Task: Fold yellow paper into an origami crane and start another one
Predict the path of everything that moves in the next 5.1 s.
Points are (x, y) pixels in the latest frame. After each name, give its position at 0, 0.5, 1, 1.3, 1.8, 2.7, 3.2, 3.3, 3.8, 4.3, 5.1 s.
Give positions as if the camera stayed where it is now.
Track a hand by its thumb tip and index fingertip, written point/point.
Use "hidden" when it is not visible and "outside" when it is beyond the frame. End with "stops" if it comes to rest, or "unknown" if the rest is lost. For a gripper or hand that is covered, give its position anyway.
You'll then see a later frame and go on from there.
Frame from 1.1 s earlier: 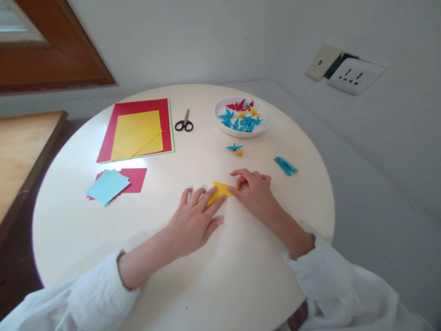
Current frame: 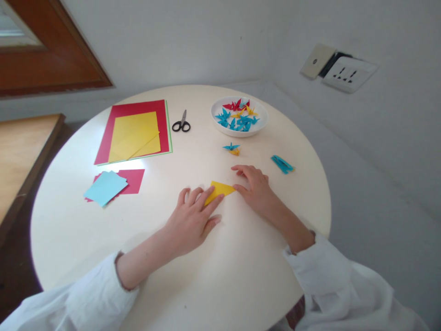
folded yellow origami paper: (219, 190) (219, 190) (219, 191) (218, 192) (217, 192) (221, 189) (220, 193) (221, 193) (221, 194) (216, 195) (192, 134)
left hand: (218, 217)/(223, 197) (217, 217)/(222, 196) (203, 212)/(218, 204) (194, 214)/(208, 210) (204, 209)/(216, 189) (220, 224)/(225, 199) (216, 206)/(221, 194) (215, 205)/(220, 194) (213, 205)/(221, 195) (210, 203)/(212, 189) (180, 124)/(182, 137)
right hand: (236, 184)/(231, 171) (227, 188)/(228, 172) (227, 188)/(228, 174) (227, 188)/(228, 175) (226, 188)/(227, 175) (239, 182)/(236, 171) (232, 181)/(229, 183) (232, 181)/(230, 184) (223, 197)/(223, 187) (225, 201)/(224, 192) (200, 163)/(203, 154)

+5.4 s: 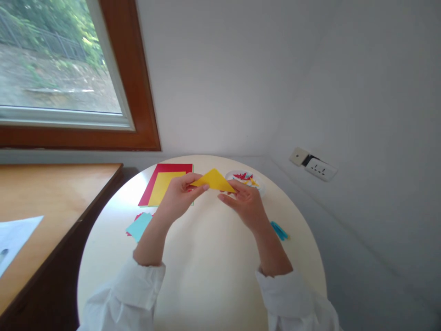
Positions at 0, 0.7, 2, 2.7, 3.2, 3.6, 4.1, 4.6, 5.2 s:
folded yellow origami paper: (214, 181) (207, 179) (213, 188) (217, 192) (221, 192) (218, 187) (213, 180) (215, 180) (217, 182)
left hand: (211, 185)/(210, 185) (194, 183)/(200, 186) (200, 192)/(204, 184) (208, 193)/(212, 191) (210, 204)/(218, 195) (214, 190)/(214, 190) (219, 188)/(213, 184) (222, 188)/(215, 185) (221, 190)/(215, 197)
right hand: (216, 194)/(216, 187) (216, 184)/(210, 185) (218, 194)/(213, 182) (220, 198)/(216, 179) (222, 195)/(220, 171) (217, 194)/(217, 168) (220, 188)/(230, 165) (224, 182)/(231, 165) (219, 182)/(226, 167)

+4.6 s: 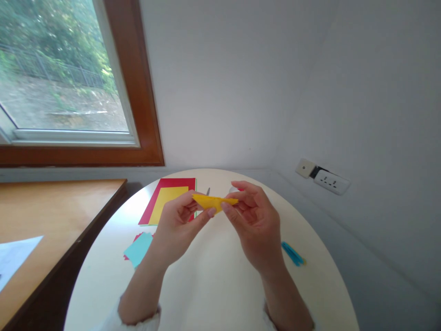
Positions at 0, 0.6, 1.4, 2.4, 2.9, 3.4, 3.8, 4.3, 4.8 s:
left hand: (222, 211)/(214, 207) (221, 213)/(215, 220) (217, 211)/(212, 223) (207, 202)/(207, 206) (206, 202)/(206, 208) (211, 204)/(209, 209) (210, 205)/(209, 212) (210, 207)/(209, 213) (207, 206)/(205, 212)
right hand: (224, 204)/(231, 185) (218, 204)/(226, 187) (220, 202)/(226, 188) (217, 203)/(228, 179) (222, 202)/(230, 181) (221, 205)/(230, 182) stops

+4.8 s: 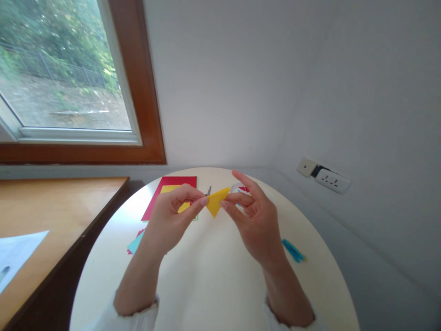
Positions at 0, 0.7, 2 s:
left hand: (210, 198)/(208, 204) (213, 197)/(204, 209) (217, 203)/(213, 214)

